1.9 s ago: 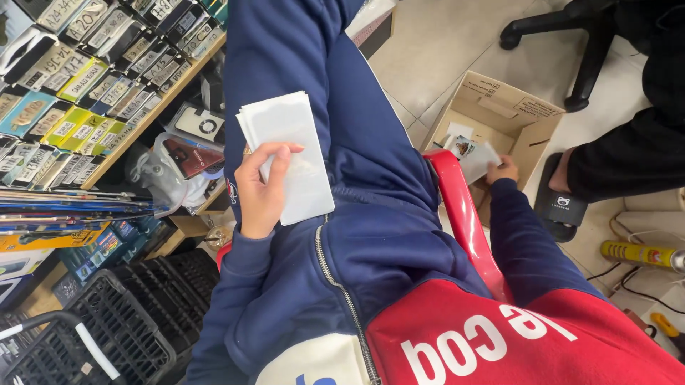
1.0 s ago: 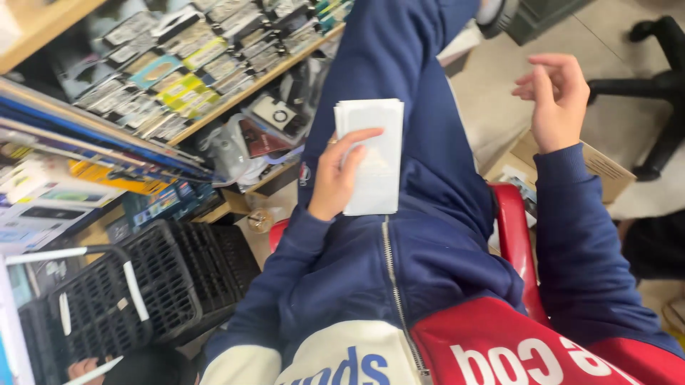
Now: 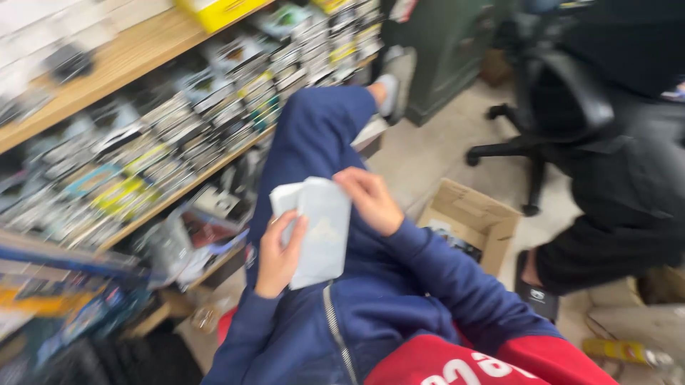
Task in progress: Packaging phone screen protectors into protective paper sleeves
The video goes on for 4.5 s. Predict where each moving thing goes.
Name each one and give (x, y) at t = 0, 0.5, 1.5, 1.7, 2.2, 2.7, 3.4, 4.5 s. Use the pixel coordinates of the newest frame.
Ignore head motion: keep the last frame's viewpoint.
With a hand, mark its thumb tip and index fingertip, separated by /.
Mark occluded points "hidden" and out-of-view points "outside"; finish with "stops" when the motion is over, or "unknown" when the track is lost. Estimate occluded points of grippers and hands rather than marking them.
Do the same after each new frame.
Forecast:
stack of white paper sleeves: (291, 219) (292, 217) (296, 218) (296, 226) (299, 238) stops
white paper sleeve: (320, 232) (323, 232) (323, 229) (320, 220) (310, 225) stops
black screen protector with gold print: hidden hidden (346, 153) (386, 131) (328, 177) (325, 177) (329, 183) (324, 178)
left hand: (303, 221)/(304, 216) (322, 229)/(315, 218) (319, 222)/(314, 229) (313, 218)/(313, 215) (306, 217)/(313, 217) (297, 215)/(307, 228) (303, 215)/(311, 229) (295, 214)/(305, 228)
right hand: (340, 177)/(333, 182) (338, 176)/(348, 200) (352, 163)/(353, 175) (404, 128)/(399, 138) (345, 169)/(359, 136) (339, 189)/(319, 175) (351, 172)/(341, 141) (338, 187)/(321, 161)

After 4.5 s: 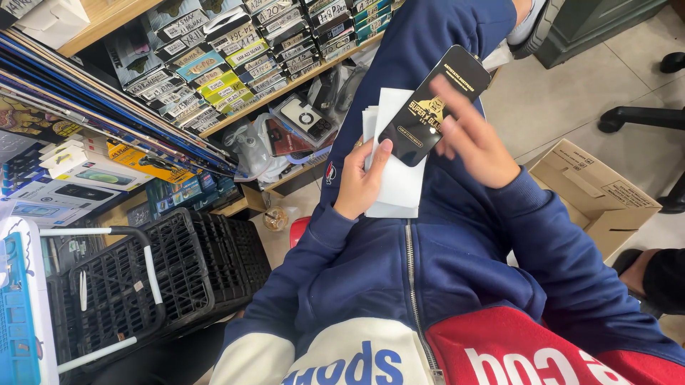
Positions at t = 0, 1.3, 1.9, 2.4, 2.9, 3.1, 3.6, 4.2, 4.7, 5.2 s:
black screen protector with gold print: (435, 106) (425, 97) (431, 106) (435, 111) (438, 111) (437, 112) (433, 107) (424, 97) (428, 101) (434, 106)
left hand: (390, 142)/(395, 160) (376, 142)/(387, 150) (391, 140)/(399, 158) (387, 144)/(383, 168) (392, 142)/(397, 164) (388, 146)/(393, 164) (387, 140)/(398, 151) (374, 142)/(386, 145) (379, 143)/(391, 150) (386, 140)/(396, 152)
right hand: (447, 121)/(435, 83) (417, 169)/(394, 162) (423, 152)/(420, 97) (453, 110)/(471, 60) (407, 165)/(387, 132) (443, 123)/(442, 80) (417, 156)/(397, 129) (413, 174)/(391, 154) (463, 112)/(467, 66) (406, 165)/(386, 137)

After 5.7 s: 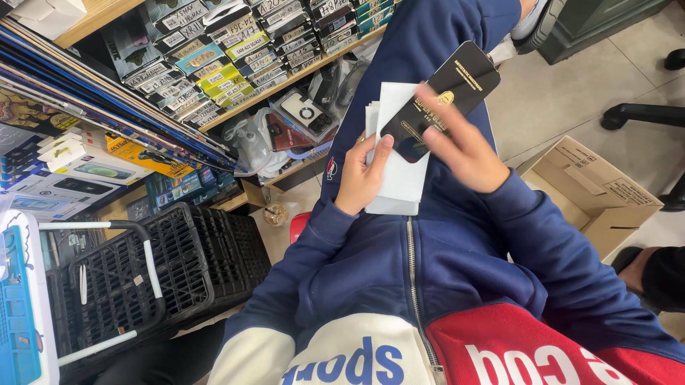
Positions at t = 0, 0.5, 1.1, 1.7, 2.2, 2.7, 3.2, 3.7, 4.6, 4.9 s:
white paper sleeve: (404, 151) (405, 152) (397, 147) (391, 144) (400, 150) (402, 150) (402, 151) (401, 151) (395, 148) (395, 147)
black screen protector with gold print: (440, 103) (441, 105) (431, 96) (426, 90) (435, 101) (439, 102) (440, 103) (437, 102) (431, 95) (430, 96)
left hand: (393, 137)/(403, 148) (391, 140)/(399, 151) (381, 137)/(382, 158) (372, 137)/(386, 139) (386, 138)/(397, 146) (392, 135)/(401, 154) (389, 139)/(398, 152) (388, 138)/(398, 151) (378, 137)/(390, 143) (377, 140)/(389, 142)
right hand: (427, 135)/(420, 95) (448, 116)/(455, 70) (463, 106)/(481, 53) (412, 171)/(390, 148) (468, 102)/(492, 51) (419, 148)/(406, 111) (404, 164)/(387, 129) (441, 123)/(444, 75) (416, 164)/(395, 149) (463, 109)/(474, 59)

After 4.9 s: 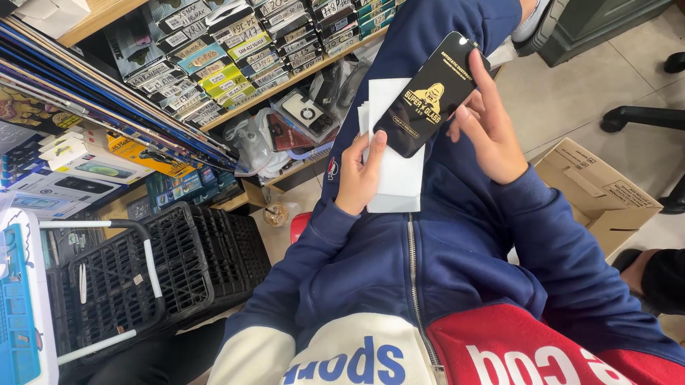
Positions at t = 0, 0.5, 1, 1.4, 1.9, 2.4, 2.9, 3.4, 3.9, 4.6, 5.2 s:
white paper sleeve: (396, 147) (393, 145) (402, 150) (405, 151) (404, 151) (404, 152) (403, 158) (410, 161) (421, 162) stops
black screen protector with gold print: (431, 95) (430, 92) (440, 103) (443, 105) (442, 104) (445, 108) (463, 114) (495, 60) (469, 86) (486, 76) (465, 89)
left hand: (378, 139)/(390, 141) (376, 138)/(388, 140) (389, 133)/(401, 144) (390, 141)/(398, 151) (392, 138)/(400, 148) (396, 142)/(397, 157) (406, 142)/(405, 156) (406, 148)/(410, 148) (406, 148)/(408, 155) (400, 145)/(407, 148) (399, 144)/(405, 146)
right hand: (464, 108)/(475, 58) (420, 162)/(398, 154) (419, 154)/(399, 123) (475, 100)/(486, 51) (424, 142)/(411, 109) (460, 104)/(456, 87) (463, 104)/(462, 97) (509, 60)/(507, 51) (469, 82)/(461, 85) (482, 79)/(488, 76) (454, 99)/(505, 44)

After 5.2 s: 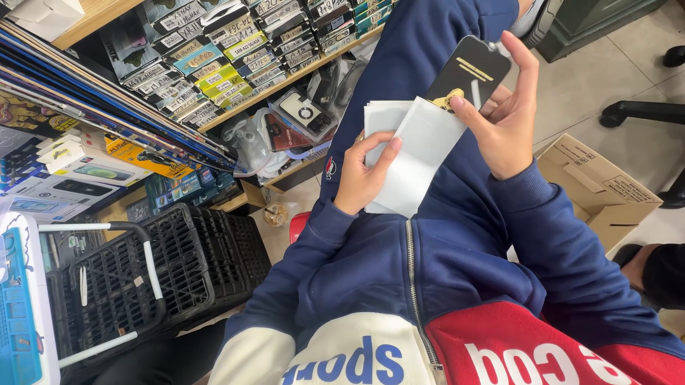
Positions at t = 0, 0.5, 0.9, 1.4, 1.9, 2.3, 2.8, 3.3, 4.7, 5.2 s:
stack of white paper sleeves: (385, 155) (386, 156) (393, 156) (396, 154) (398, 155) (402, 153) (395, 158) (380, 158) (384, 156) (388, 156)
white paper sleeve: (418, 156) (418, 156) (427, 133) (522, 97) (547, 221) (533, 238) hidden hidden hidden hidden
white paper sleeve: hidden hidden hidden hidden hidden hidden hidden (398, 161) (417, 158) (425, 160)
left hand: (397, 142)/(403, 145) (398, 141)/(405, 143) (402, 143)/(407, 139) (394, 137)/(408, 132) (397, 137)/(410, 134) (399, 134)/(413, 131) (389, 144)/(405, 130) (386, 139)/(395, 120) (413, 162)/(403, 155) (418, 167)/(408, 159)
right hand: (451, 96)/(502, 40) (429, 138)/(464, 59) (445, 120)/(468, 84) (556, 77)/(580, 56) (569, 209)/(579, 209) (539, 241)/(540, 234) (572, 119)/(572, 112) (419, 121)/(422, 89) (442, 105)/(437, 120) (453, 101)/(452, 109)

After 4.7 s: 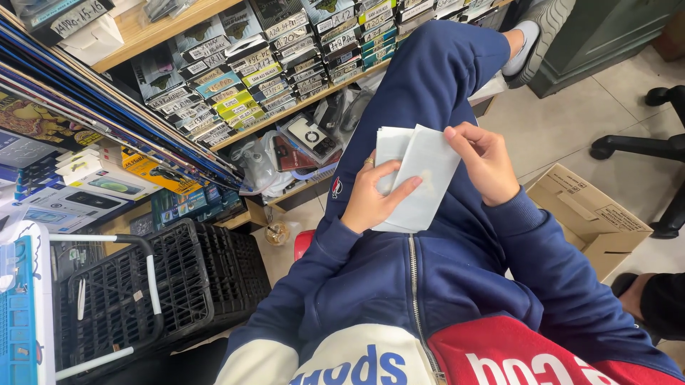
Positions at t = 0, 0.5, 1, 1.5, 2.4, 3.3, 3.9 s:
white paper sleeve: (424, 178) (431, 179) (428, 177) (420, 175) (412, 173) (412, 174) (407, 170)
black screen protector with gold print: hidden (447, 129) (471, 112) (459, 122) (437, 128) stops
left hand: (420, 181)/(411, 174) (425, 185)/(415, 178) (419, 177)/(409, 175) (415, 172)/(413, 167) (395, 167)/(401, 161) (397, 165)/(396, 180) (391, 163)/(396, 172)
right hand: (447, 131)/(442, 144) (457, 128)/(456, 135) (480, 114)/(486, 143) (493, 109)/(486, 131) (442, 141)/(435, 111) (420, 169)/(409, 133) (420, 173)/(397, 149)

